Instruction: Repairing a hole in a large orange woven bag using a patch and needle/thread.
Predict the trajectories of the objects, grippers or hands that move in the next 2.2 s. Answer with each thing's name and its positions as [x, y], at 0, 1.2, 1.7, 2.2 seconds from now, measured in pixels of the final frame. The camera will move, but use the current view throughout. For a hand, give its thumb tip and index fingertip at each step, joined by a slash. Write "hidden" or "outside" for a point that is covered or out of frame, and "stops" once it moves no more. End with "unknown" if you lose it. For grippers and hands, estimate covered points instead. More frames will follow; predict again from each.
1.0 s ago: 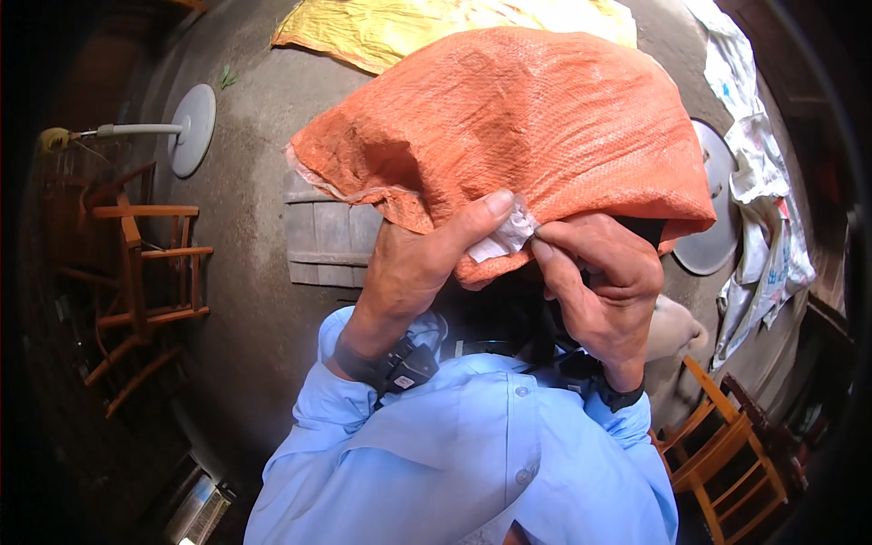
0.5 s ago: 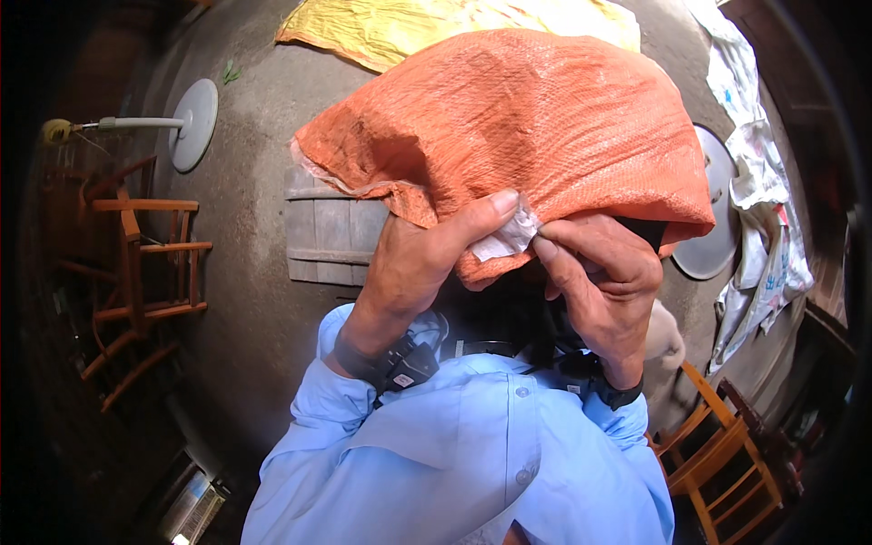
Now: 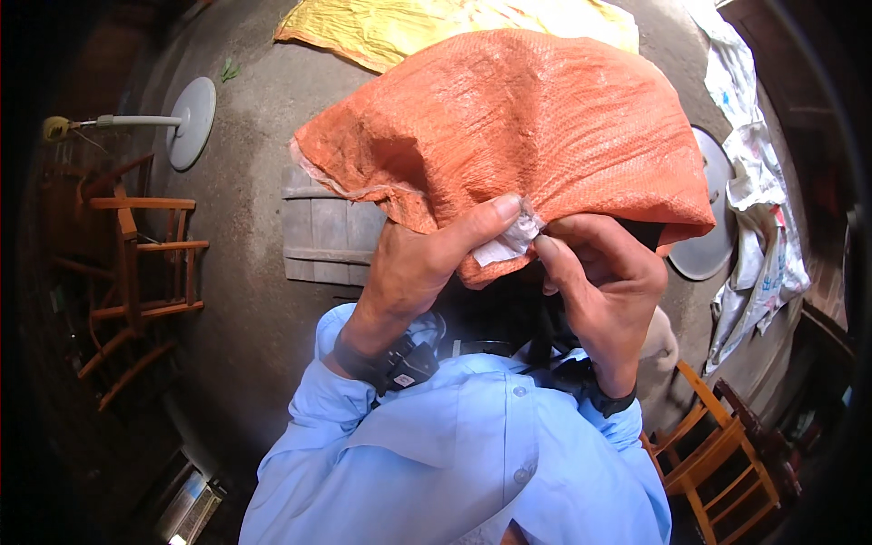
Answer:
large orange woven bag: [507, 132] [488, 114] [499, 104] [506, 104]
small white fabric patch: [510, 236] [517, 217] [525, 182] [527, 178]
needle with white thread: [537, 232] [546, 176] [557, 159] [556, 164]
left hand: [503, 200]/[509, 199] [524, 182]/[526, 150] [551, 209]/[547, 155] [538, 195]/[538, 154]
right hand: [545, 243]/[547, 229] [546, 134]/[546, 157] [555, 124]/[556, 142] [550, 129]/[554, 145]

